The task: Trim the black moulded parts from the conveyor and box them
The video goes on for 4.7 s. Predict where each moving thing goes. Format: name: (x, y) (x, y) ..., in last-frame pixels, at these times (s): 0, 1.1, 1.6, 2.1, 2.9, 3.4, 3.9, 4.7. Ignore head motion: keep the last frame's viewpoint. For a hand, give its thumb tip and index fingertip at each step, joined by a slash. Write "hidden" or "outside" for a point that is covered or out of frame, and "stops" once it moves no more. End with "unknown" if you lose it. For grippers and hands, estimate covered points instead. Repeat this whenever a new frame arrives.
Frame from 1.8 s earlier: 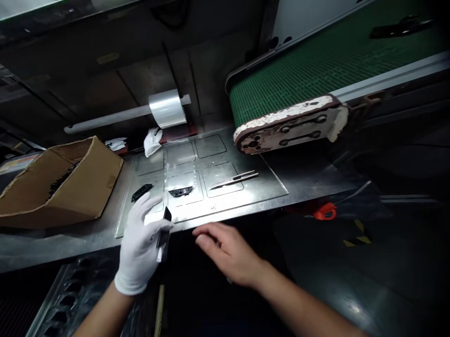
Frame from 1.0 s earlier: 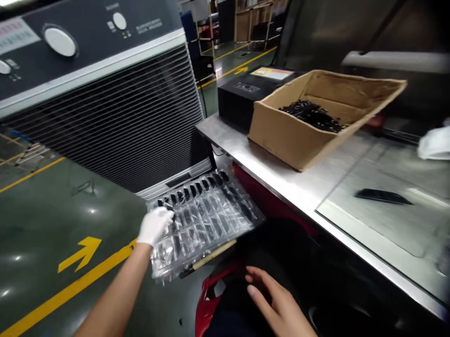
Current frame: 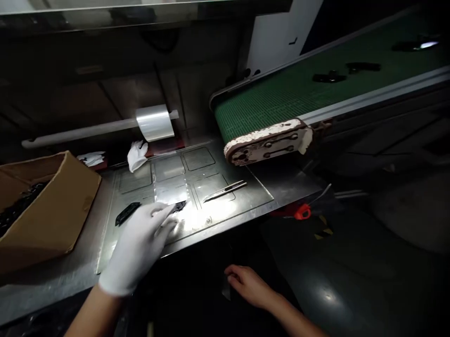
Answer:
black moulded plastic part: (364, 67) (364, 67) (306, 131) (233, 214) (212, 290) (218, 308) (220, 310) (212, 281)
right hand: (231, 277)/(225, 275) (283, 235)/(272, 234) (338, 55)/(340, 52) (253, 196)/(257, 195) (217, 273)/(221, 276) (222, 284)/(231, 293) (225, 273)/(235, 287) (228, 279)/(219, 274)

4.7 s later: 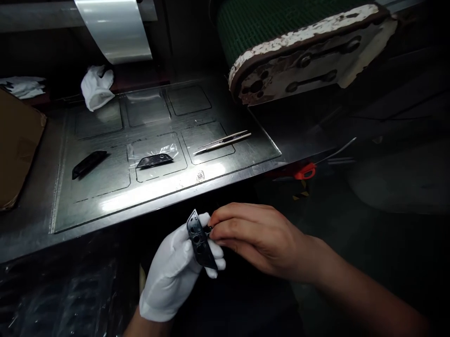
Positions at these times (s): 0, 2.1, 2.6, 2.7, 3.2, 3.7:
black moulded plastic part: (200, 242) (147, 253) (185, 249) (184, 249) (184, 260) (183, 259)
slim trimming knife: (224, 142) (221, 146) (190, 236) (189, 237) (195, 245) (194, 267)
left hand: (188, 237)/(207, 218) (147, 249)/(170, 214) (181, 252)/(196, 219) (180, 252)/(197, 219) (178, 262)/(198, 226) (177, 260)/(197, 232)
right hand: (222, 242)/(211, 237) (227, 142)/(222, 140) (206, 239)/(194, 243) (204, 240)/(195, 245) (208, 252)/(199, 252) (212, 276)/(192, 263)

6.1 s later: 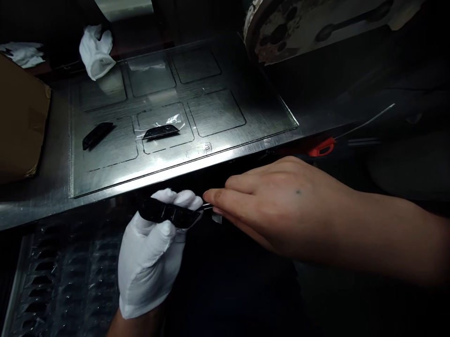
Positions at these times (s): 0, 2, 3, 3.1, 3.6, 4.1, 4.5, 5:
black moulded plastic part: (169, 213) hidden (202, 204) (197, 201) (179, 177) (153, 114) (157, 112) (157, 112)
slim trimming knife: (207, 207) (251, 102) (251, 102) (251, 102) (251, 102) (251, 102) (239, 107) (145, 119)
left hand: (171, 216)/(169, 194) (222, 180)/(220, 176) (197, 208)/(196, 190) (192, 202)/(191, 185) (197, 175)/(186, 166) (93, 145)/(86, 137) (120, 115)/(121, 104) (140, 129)/(142, 122)

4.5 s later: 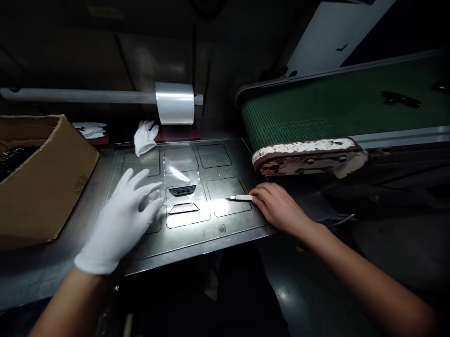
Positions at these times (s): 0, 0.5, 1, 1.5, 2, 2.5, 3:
black moulded plastic part: (183, 208) (183, 208) (186, 209) (183, 254) outside (24, 314) hidden
slim trimming knife: (246, 198) (176, 200) (251, 193) stops
left hand: (161, 201)/(161, 187) (167, 204)/(168, 194) (182, 209)/(185, 204) (183, 264)/(198, 257) outside (4, 323)/(12, 321) (41, 308)/(33, 318)
right hand: (256, 200)/(251, 195) (185, 197)/(191, 200) (262, 197)/(255, 190) (241, 272)/(229, 261) outside (175, 328)/(179, 315) (221, 289)/(218, 287)

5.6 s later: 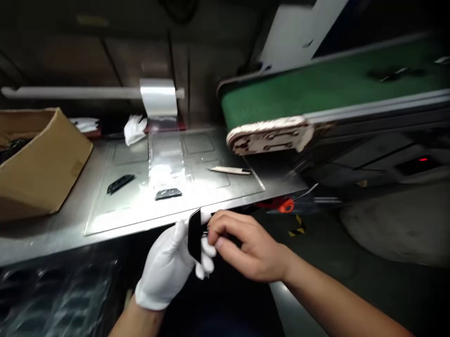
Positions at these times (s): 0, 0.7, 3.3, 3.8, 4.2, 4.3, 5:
black moulded plastic part: (195, 235) (200, 252) hidden hidden hidden (182, 243) (191, 243)
slim trimming knife: (229, 170) (229, 170) (229, 170) (229, 170) (222, 169) (214, 171) (194, 242)

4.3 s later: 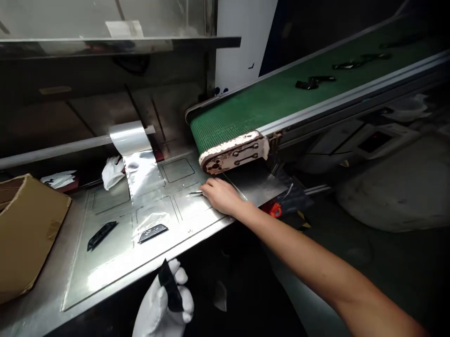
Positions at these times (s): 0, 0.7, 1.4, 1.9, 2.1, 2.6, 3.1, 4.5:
black moulded plastic part: (170, 286) (177, 285) (181, 297) (183, 293) (185, 298) (190, 300) (180, 297) (185, 287)
slim trimming knife: (199, 193) (187, 284) (199, 306) (206, 253) (195, 270) (196, 268) (199, 278) (203, 297)
left hand: (165, 278)/(176, 261) (170, 287)/(187, 264) (174, 295)/(190, 274) (178, 295)/(192, 272) (183, 301)/(198, 277) (194, 299)/(201, 282) (179, 297)/(191, 269) (186, 287)/(188, 270)
right hand: (207, 192)/(203, 190) (194, 280)/(185, 277) (201, 297)/(196, 298) (206, 264)/(193, 256) (201, 271)/(196, 268) (204, 270)/(204, 268) (202, 281)/(196, 278) (220, 291)/(219, 297)

